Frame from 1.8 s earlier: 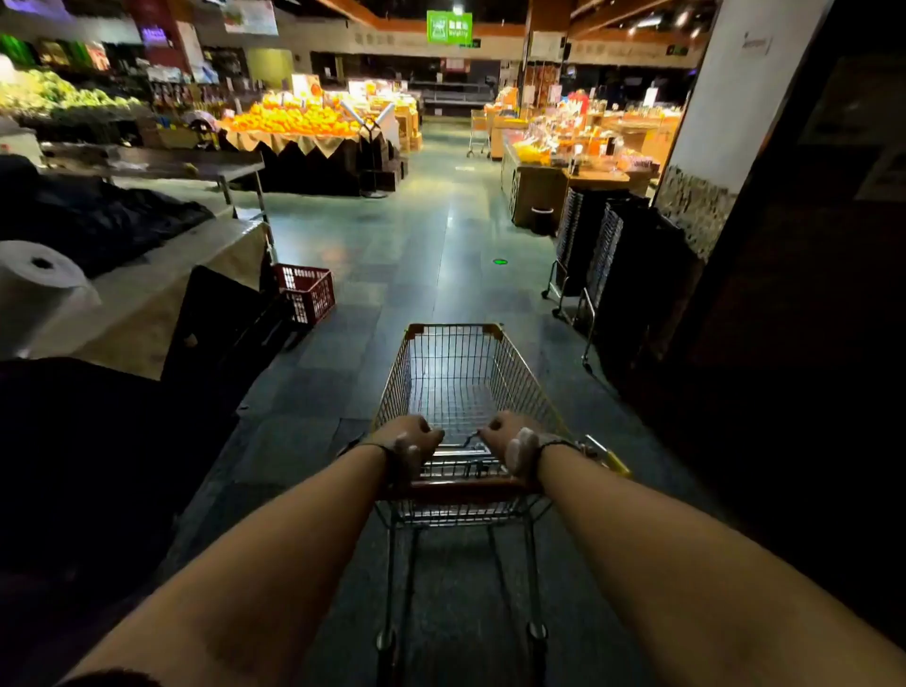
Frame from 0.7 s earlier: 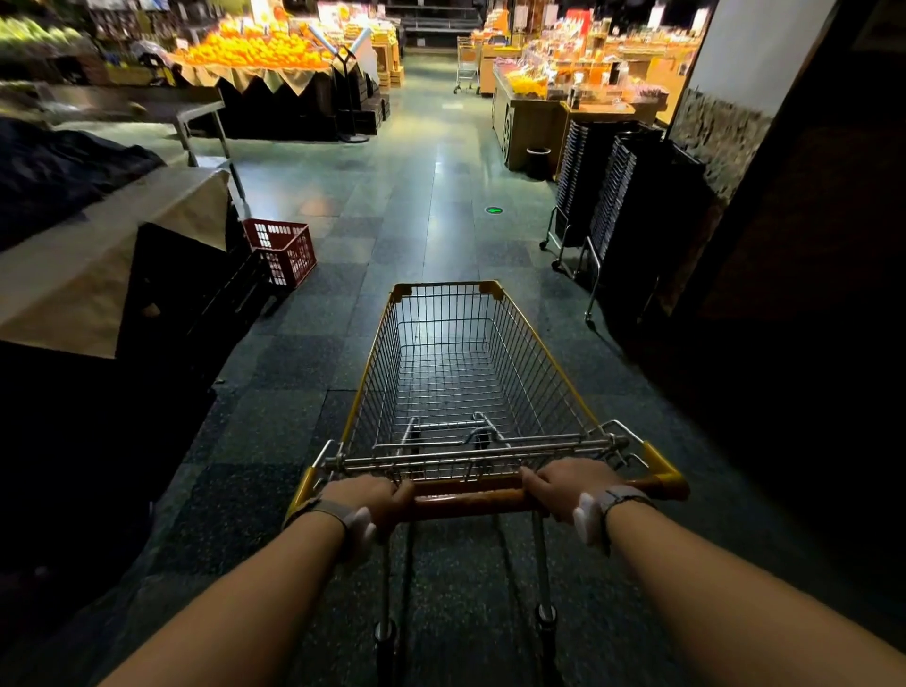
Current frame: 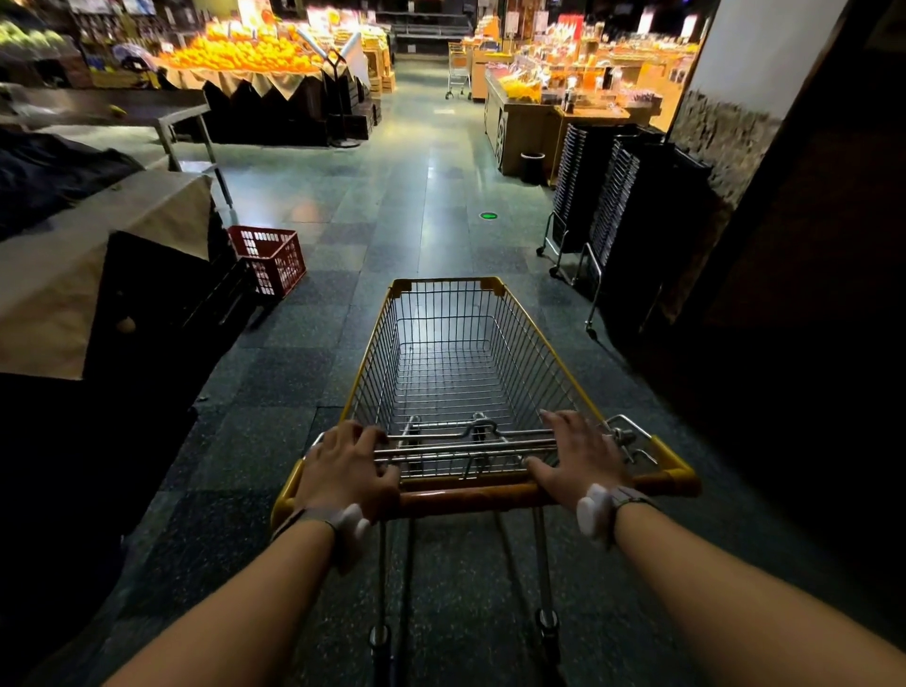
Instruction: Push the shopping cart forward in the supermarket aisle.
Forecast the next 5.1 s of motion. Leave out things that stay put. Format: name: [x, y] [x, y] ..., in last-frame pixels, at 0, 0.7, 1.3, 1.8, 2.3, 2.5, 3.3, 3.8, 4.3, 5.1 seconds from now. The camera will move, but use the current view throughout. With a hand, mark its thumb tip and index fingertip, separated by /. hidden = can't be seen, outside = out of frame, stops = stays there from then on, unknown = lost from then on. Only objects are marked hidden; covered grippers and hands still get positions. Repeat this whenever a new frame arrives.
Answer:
wire shopping cart with orange handle: [456, 394] [452, 317] [461, 247] [450, 200] [447, 169] [451, 157] [446, 126] [440, 113] [445, 102] [446, 89]
left hand: [396, 464]/[381, 432] [412, 358]/[399, 338] [426, 280]/[417, 268] [421, 227]/[415, 221] [424, 188]/[419, 185] [429, 175]/[425, 173] [427, 139]/[423, 139] [424, 123]/[422, 124] [431, 111]/[429, 112] [434, 97]/[432, 97]
right hand: [528, 454]/[543, 411] [514, 353]/[519, 335] [504, 274]/[507, 264] [486, 224]/[489, 217] [478, 189]/[482, 185] [480, 176]/[483, 172] [466, 140]/[468, 138] [460, 125]/[462, 124] [462, 113]/[465, 111] [461, 96]/[463, 96]

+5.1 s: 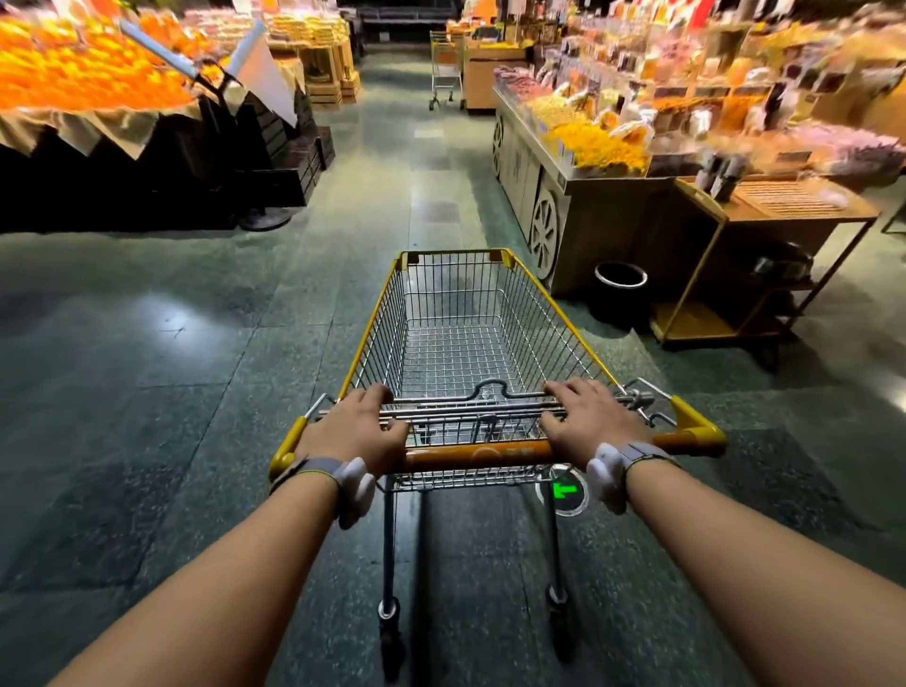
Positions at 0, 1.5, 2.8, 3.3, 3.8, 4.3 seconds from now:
wire shopping cart with orange handle: [464, 361] [464, 143] [467, 94] [463, 84] [463, 73] [457, 66]
left hand: [400, 414]/[393, 393] [437, 159]/[434, 160] [447, 104]/[444, 105] [448, 91]/[444, 93] [448, 80]/[445, 82] [445, 73]/[442, 74]
right hand: [545, 405]/[546, 374] [489, 157]/[497, 158] [482, 103]/[488, 106] [478, 90]/[482, 93] [476, 80]/[480, 82] [470, 72]/[474, 73]

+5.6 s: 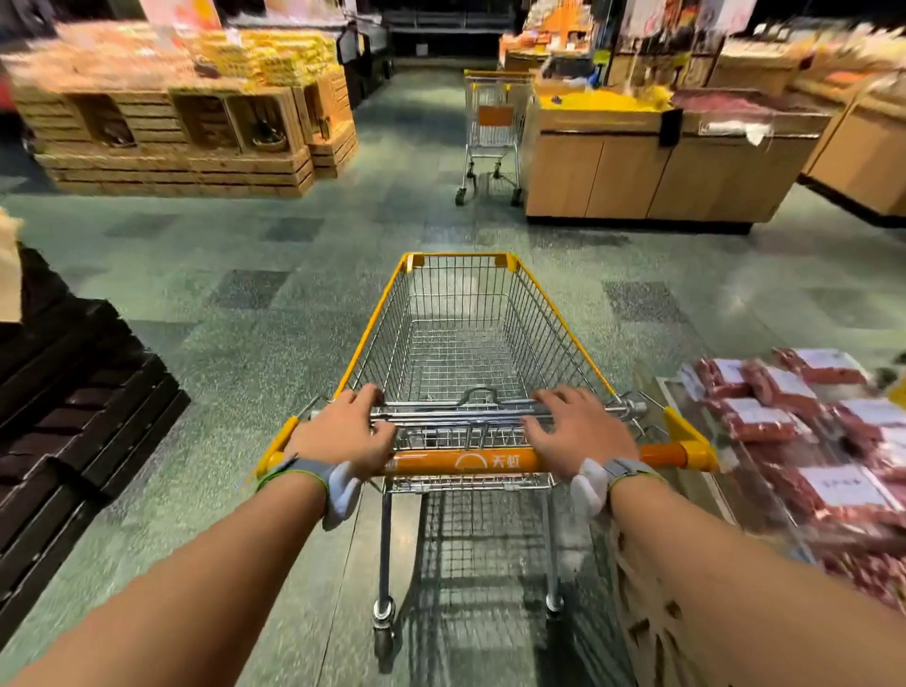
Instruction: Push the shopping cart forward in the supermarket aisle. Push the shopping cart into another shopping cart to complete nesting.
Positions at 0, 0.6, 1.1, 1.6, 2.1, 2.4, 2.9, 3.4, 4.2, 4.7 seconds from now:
wire shopping cart with orange handle: [467, 365] [470, 261] [472, 209] [474, 178] [478, 154] [483, 143] [489, 130] [490, 128] [492, 136] [492, 136]
left hand: [386, 421]/[380, 409] [423, 238]/[420, 236] [436, 174]/[435, 175] [439, 140]/[438, 140] [448, 118]/[446, 118] [458, 106]/[456, 107] [466, 96]/[464, 98] [471, 92]/[468, 92] [479, 86]/[477, 90] [459, 86]/[459, 90]
right hand: [527, 418]/[536, 393] [503, 238]/[512, 231] [495, 174]/[503, 174] [487, 142]/[495, 141] [488, 118]/[494, 119] [494, 107]/[500, 108] [499, 96]/[504, 97] [501, 92]/[506, 94] [496, 91]/[499, 97] [469, 89]/[471, 95]

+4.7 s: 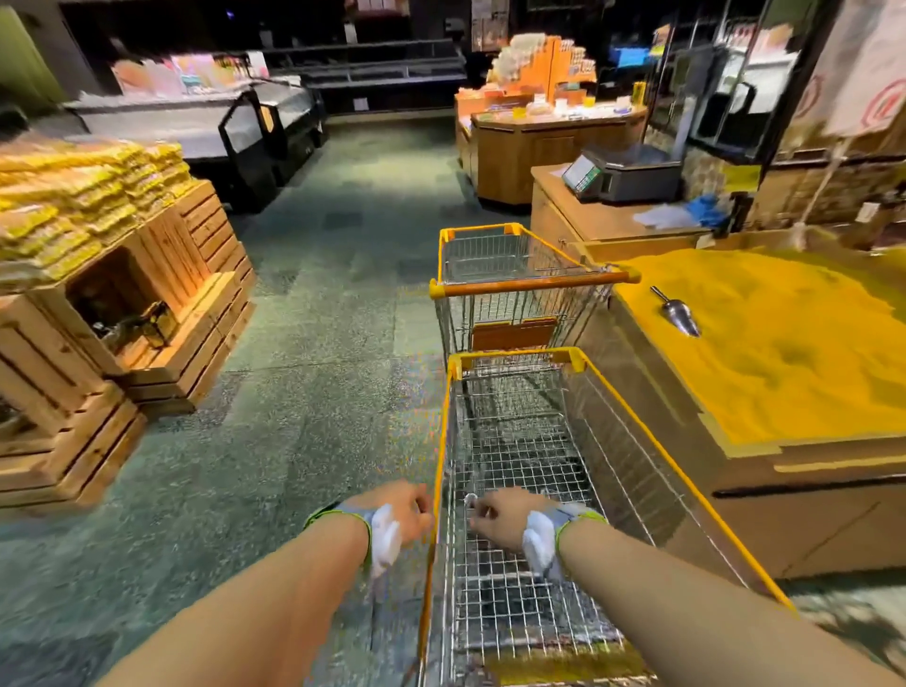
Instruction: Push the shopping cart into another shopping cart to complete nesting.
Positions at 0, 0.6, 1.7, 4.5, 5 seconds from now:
wire shopping cart with orange handle: [545, 524] [545, 524] [546, 480] [538, 423] [521, 391]
left hand: [428, 514]/[428, 517] [354, 422]/[353, 426] [477, 298]/[465, 294] [480, 279]/[460, 290] [474, 297]/[451, 308]
right hand: [472, 519]/[484, 524] [400, 472]/[420, 468] [438, 386]/[451, 382] [444, 403]/[452, 361] [437, 363]/[442, 350]

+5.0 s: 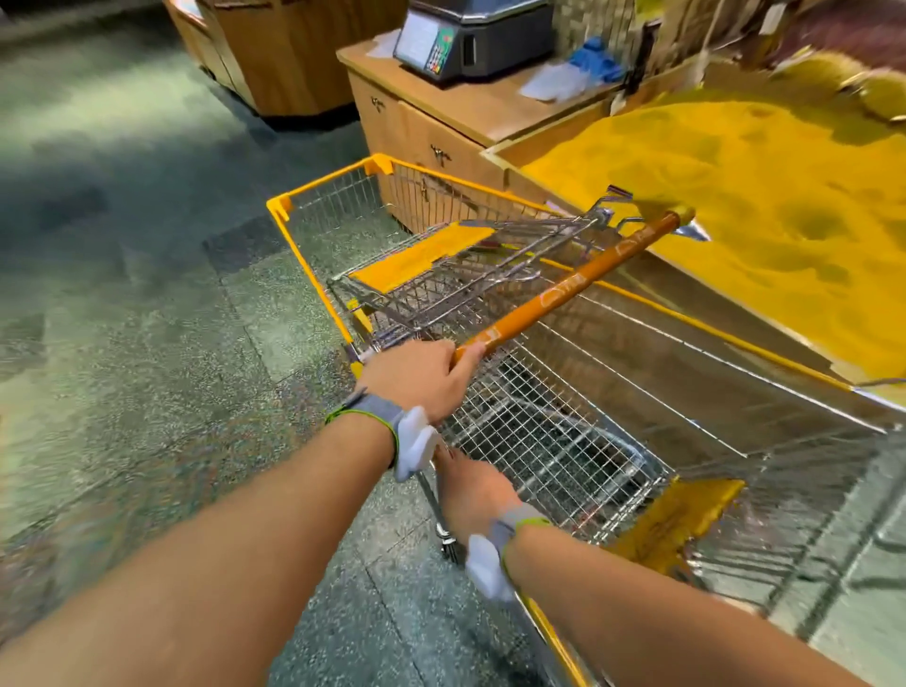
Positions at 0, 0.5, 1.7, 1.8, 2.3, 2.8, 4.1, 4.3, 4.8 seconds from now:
wire shopping cart with orange handle: [545, 411] [512, 391] [501, 359] [502, 358] [501, 351] [495, 348] [435, 319] [408, 299] [327, 244]
wire shopping cart with orange handle: [425, 272] [419, 287] [427, 280] [427, 277] [438, 268] [433, 267] [388, 245] [362, 226] [282, 181]
left hand: [486, 343]/[440, 375] [491, 367]/[449, 400] [494, 369]/[451, 404] [492, 366]/[450, 402] [496, 360]/[456, 399] [492, 359]/[451, 397] [400, 336]/[360, 368] [365, 317]/[325, 349] [280, 257]/[246, 293]
right hand: [450, 474]/[437, 437] [441, 544]/[457, 493] [430, 496]/[433, 485] [437, 484]/[441, 479] [533, 460]/[553, 433] [552, 470]/[539, 422] [449, 415]/[431, 368] [414, 394]/[396, 353] [332, 309]/[306, 290]

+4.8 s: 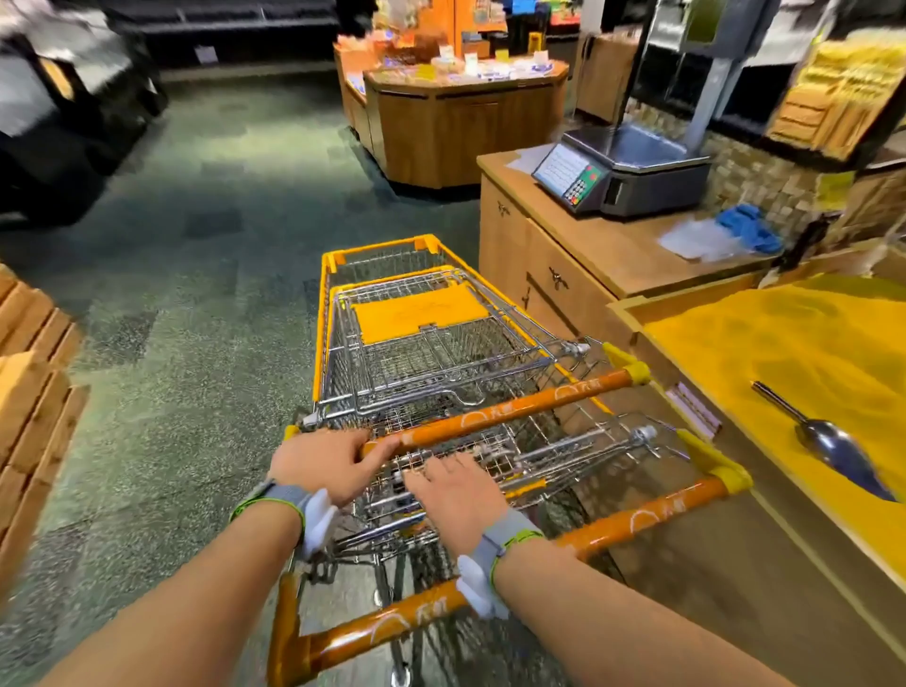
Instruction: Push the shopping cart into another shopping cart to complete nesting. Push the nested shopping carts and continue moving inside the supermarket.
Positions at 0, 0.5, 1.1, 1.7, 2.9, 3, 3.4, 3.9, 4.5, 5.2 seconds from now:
wire shopping cart with orange handle: [446, 418] [395, 334] [363, 257] [327, 207] [288, 128] [286, 124] [274, 105] [268, 89] [262, 73] [255, 60]
wire shopping cart with orange handle: [422, 348] [371, 284] [340, 220] [306, 175] [281, 108] [279, 105] [268, 88] [263, 74] [257, 60] [250, 49]
left hand: [398, 437]/[349, 457] [347, 370]/[333, 367] [310, 290]/[307, 283] [285, 232]/[285, 227] [254, 139]/[256, 139] [251, 134]/[253, 135] [244, 113]/[246, 115] [241, 95]/[243, 97] [238, 80]/[240, 82] [234, 64]/[235, 66]
right hand: [433, 498]/[410, 463] [393, 395]/[386, 391] [360, 307]/[343, 300] [380, 193]/[378, 195] [323, 129]/[328, 134] [319, 125]/[324, 130] [303, 106]/[307, 111] [293, 89]/[297, 95] [284, 74]/[288, 80] [274, 60]/[277, 65]

